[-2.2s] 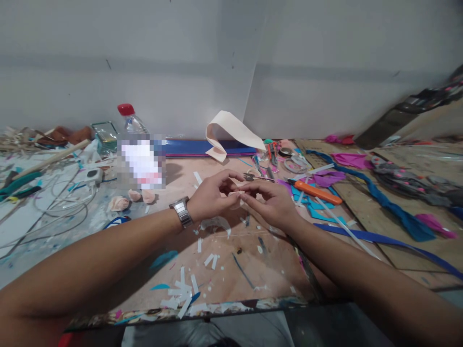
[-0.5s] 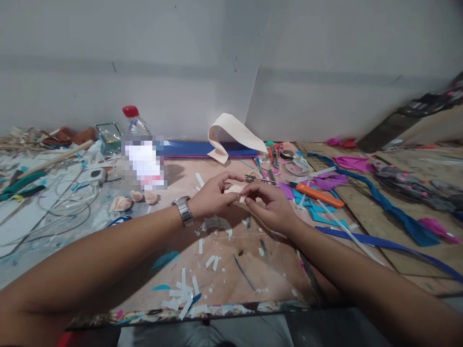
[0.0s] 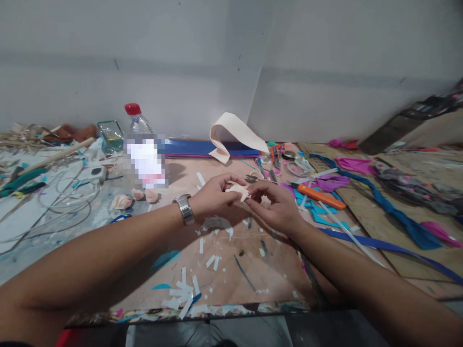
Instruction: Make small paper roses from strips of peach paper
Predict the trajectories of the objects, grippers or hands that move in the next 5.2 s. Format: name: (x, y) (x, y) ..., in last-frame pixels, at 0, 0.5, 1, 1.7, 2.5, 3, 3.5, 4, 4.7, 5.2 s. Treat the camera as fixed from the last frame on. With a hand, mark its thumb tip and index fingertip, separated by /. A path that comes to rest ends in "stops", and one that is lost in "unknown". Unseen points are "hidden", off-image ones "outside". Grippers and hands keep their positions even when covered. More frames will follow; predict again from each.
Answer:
left hand: (243, 197)/(246, 186) (242, 196)/(245, 188) (251, 201)/(244, 188) (251, 201)/(244, 195) (252, 202)/(240, 198) (251, 200)/(245, 193) (253, 197)/(247, 187) (252, 198)/(248, 185) (251, 193)/(247, 179) (251, 197)/(250, 182)
right hand: (246, 198)/(249, 197) (245, 197)/(242, 197) (249, 193)/(247, 194) (250, 195)/(250, 198) (249, 198)/(249, 199) (250, 198)/(249, 197) (252, 196)/(251, 196) (249, 195)/(249, 195) (249, 195)/(244, 193) (246, 193)/(248, 185)

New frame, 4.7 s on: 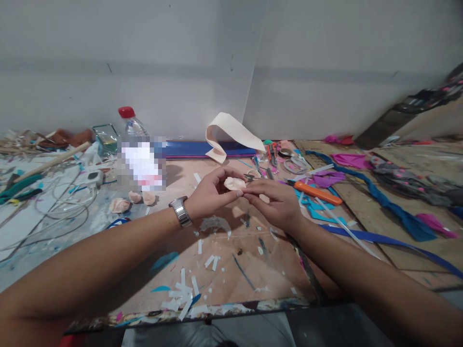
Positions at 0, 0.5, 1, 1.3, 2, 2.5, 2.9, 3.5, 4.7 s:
peach paper rose: (234, 184) (236, 186) (236, 191) (237, 193) (236, 191) (234, 188) (233, 188) (236, 190) (236, 191)
left hand: (247, 192)/(243, 178) (247, 196)/(246, 181) (244, 200)/(247, 185) (244, 201)/(247, 186) (246, 197)/(246, 186) (246, 194)/(244, 185) (248, 191)/(243, 186) (244, 197)/(245, 189) (246, 201)/(240, 187)
right hand: (246, 194)/(241, 193) (243, 192)/(244, 184) (244, 192)/(244, 191) (242, 193)/(243, 191) (246, 192)/(242, 192) (248, 193)/(243, 191) (246, 194)/(241, 191) (248, 190)/(248, 184) (247, 195)/(245, 195)

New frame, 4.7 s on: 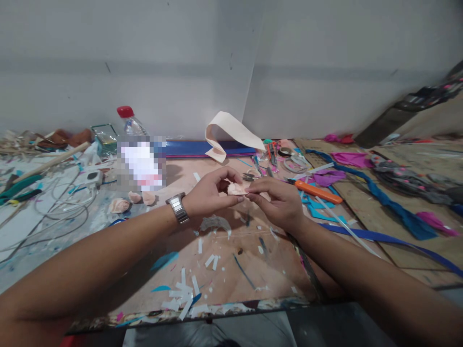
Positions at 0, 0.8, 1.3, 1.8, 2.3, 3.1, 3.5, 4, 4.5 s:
left hand: (246, 200)/(240, 186) (242, 200)/(240, 191) (244, 197)/(242, 189) (247, 197)/(245, 187) (248, 191)/(242, 180) (248, 197)/(242, 176) (246, 192)/(243, 180) (241, 193)/(243, 176) (246, 196)/(245, 176)
right hand: (247, 194)/(245, 194) (246, 195)/(241, 193) (246, 193)/(241, 192) (244, 192)/(247, 190) (243, 194)/(241, 193) (243, 191)/(246, 188) (243, 193)/(245, 183) (242, 193)/(245, 193) (241, 194)/(244, 193)

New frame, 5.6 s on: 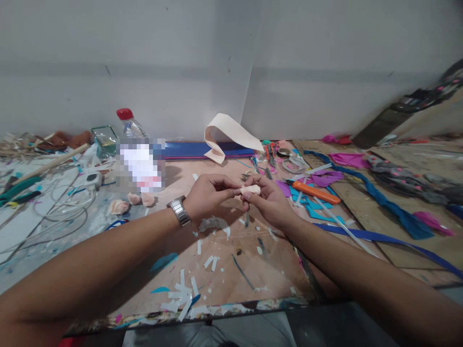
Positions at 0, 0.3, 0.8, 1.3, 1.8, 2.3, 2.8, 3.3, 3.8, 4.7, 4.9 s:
peach paper rose: (251, 190) (252, 188) (252, 189) (252, 190) (252, 190) (251, 188) (248, 187) (250, 193) (245, 197) stops

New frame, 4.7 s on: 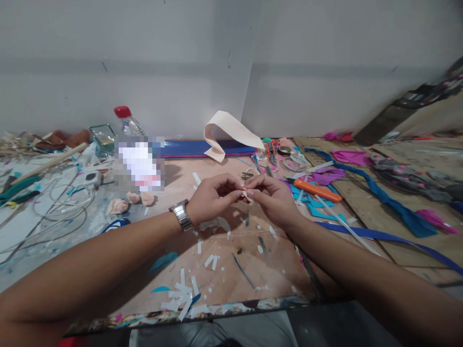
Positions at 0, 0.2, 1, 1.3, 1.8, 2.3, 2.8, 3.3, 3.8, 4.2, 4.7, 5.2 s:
peach paper rose: (245, 195) (245, 195) (244, 205) (245, 199) (239, 194) (235, 194) (234, 198) (236, 200) (234, 200) (232, 189) stops
left hand: (248, 194)/(243, 193) (247, 191)/(241, 187) (242, 192)/(237, 189) (247, 193)/(238, 189) (248, 197)/(238, 195) (245, 202)/(238, 193) (238, 209)/(239, 215) (242, 207)/(245, 217) (244, 209)/(247, 219) (247, 198)/(237, 198) (239, 199)/(234, 201) (246, 202)/(239, 202)
right hand: (245, 191)/(248, 191) (245, 194)/(249, 194) (239, 195)/(240, 189) (240, 191)/(239, 186) (240, 191)/(243, 188) (240, 190)/(245, 189) (239, 199)/(233, 189) (241, 199)/(236, 192) (245, 199)/(236, 202) (243, 194)/(239, 193) (240, 196)/(237, 196) (241, 194)/(242, 193)

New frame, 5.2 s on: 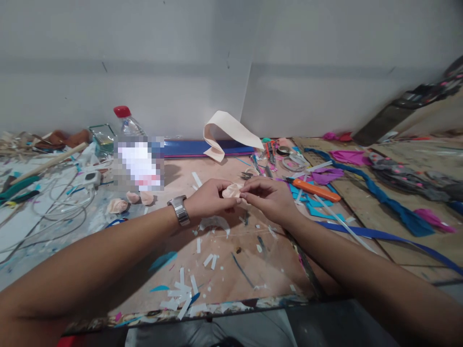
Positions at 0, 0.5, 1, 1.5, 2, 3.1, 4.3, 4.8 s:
left hand: (245, 201)/(238, 201) (247, 194)/(238, 204) (243, 204)/(238, 210) (244, 202)/(238, 210) (241, 204)/(238, 210) (239, 203)/(237, 208) (242, 207)/(239, 201) (246, 196)/(244, 183)
right hand: (240, 193)/(241, 193) (240, 193)/(240, 186) (239, 195)/(240, 195) (240, 198)/(240, 199) (240, 199)/(238, 200) (240, 203)/(236, 200) (237, 196)/(236, 195) (244, 190)/(242, 187)

